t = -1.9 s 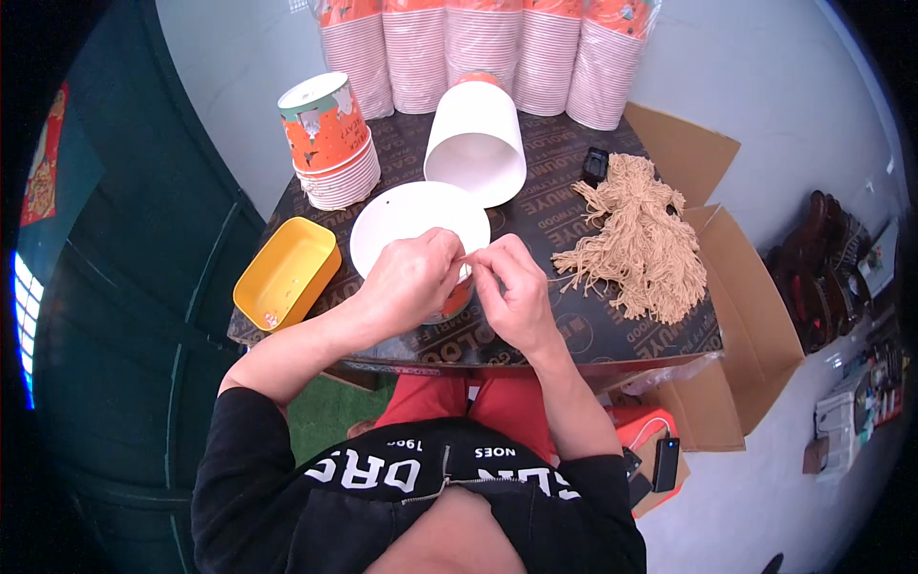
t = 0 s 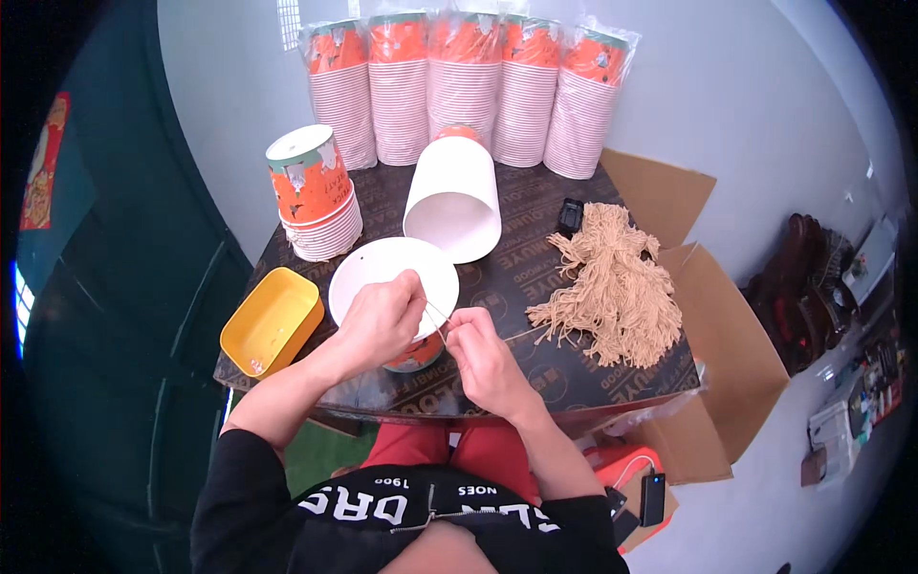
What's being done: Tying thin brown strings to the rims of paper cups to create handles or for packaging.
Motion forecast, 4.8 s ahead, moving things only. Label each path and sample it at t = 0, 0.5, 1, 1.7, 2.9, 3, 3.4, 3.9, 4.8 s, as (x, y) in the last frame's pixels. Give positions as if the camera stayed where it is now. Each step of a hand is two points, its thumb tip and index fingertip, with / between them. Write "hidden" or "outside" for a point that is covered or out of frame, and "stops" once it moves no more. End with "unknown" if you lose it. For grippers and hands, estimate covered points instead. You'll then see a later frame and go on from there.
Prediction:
thin brown string: (442, 326) (436, 317) (442, 313) (436, 329) (440, 331) (440, 330) (440, 333) (445, 333) (468, 339)
left hand: (419, 300)/(414, 301) (410, 316)/(405, 315) (409, 313)/(403, 314) (411, 314)/(409, 312) (428, 332)/(424, 326) (430, 330)/(425, 324) (431, 319)/(432, 314) (434, 334)/(428, 331) (416, 324)/(414, 324)
right hand: (452, 344)/(453, 343) (455, 308)/(456, 293) (465, 320)/(469, 320) (446, 351)/(449, 343) (445, 329)/(448, 325) (444, 331)/(448, 326) (442, 338)/(441, 336) (452, 336)/(450, 333) (496, 346)/(497, 350)

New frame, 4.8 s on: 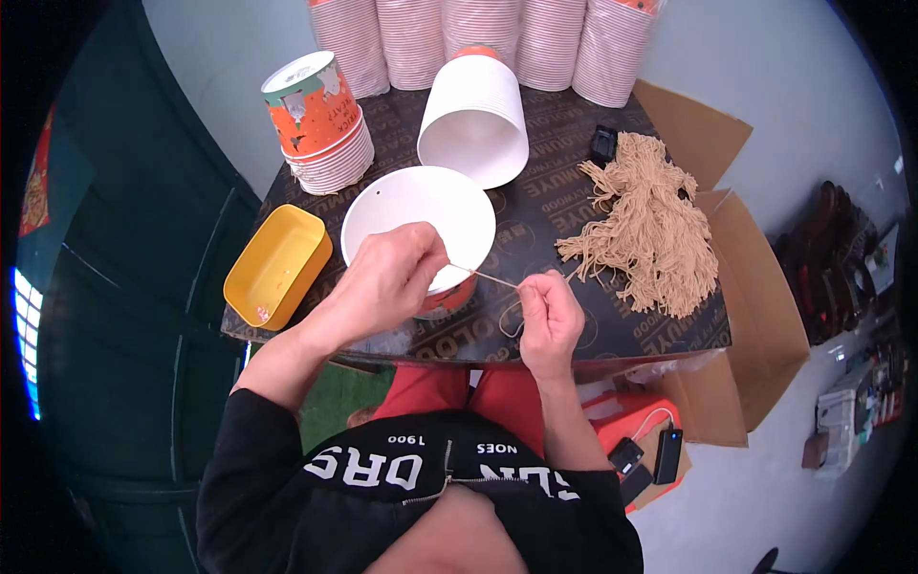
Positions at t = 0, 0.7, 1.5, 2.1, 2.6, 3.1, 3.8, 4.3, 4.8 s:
orange paper cup with white interior: (422, 231) (420, 250) (438, 244) (438, 244) (438, 244) (438, 244) (424, 256) stops
thin brown string: (493, 278) (525, 260) (458, 305) (456, 302) (458, 306) (511, 271) (505, 248) stops
left hand: (433, 260)/(431, 261) (363, 297)/(369, 293) (467, 375)/(492, 347) (451, 324)/(452, 307) (441, 365)/(444, 359) (391, 293)/(400, 265) (403, 294)/(401, 289) (398, 285)/(399, 281) (436, 286)/(461, 267)
right hand: (524, 287)/(525, 291) (558, 307)/(546, 314) (490, 337)/(466, 304) (494, 331)/(468, 294) (452, 358)/(448, 332) (534, 297)/(536, 296) (497, 322)/(501, 317) (488, 322)/(491, 317) (473, 314)/(478, 309)

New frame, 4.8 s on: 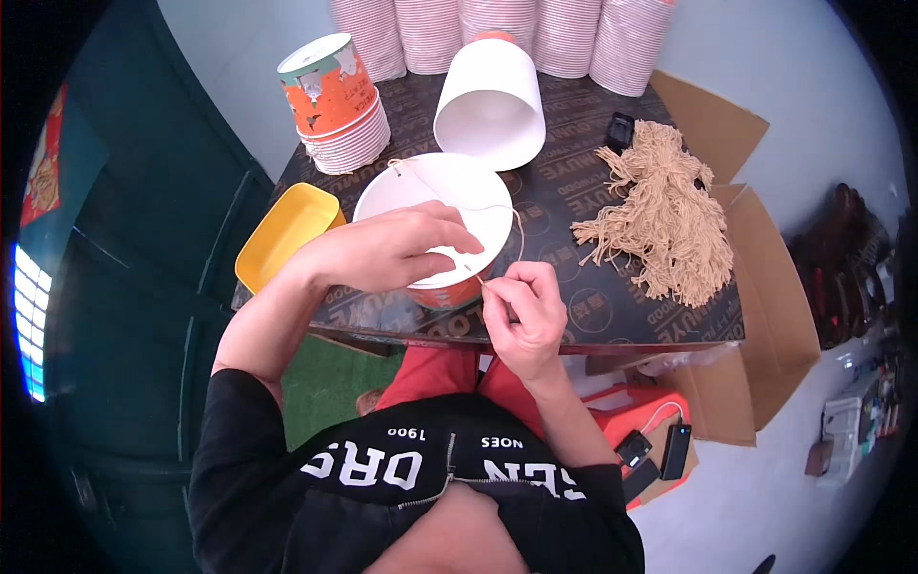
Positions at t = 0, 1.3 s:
orange paper cup with white interior: (435, 230) (409, 229)
thin brown string: (518, 220) (494, 235)
left hand: (448, 262)/(474, 244) (470, 265)/(469, 268)
right hand: (485, 293)/(491, 287) (500, 272)/(498, 261)

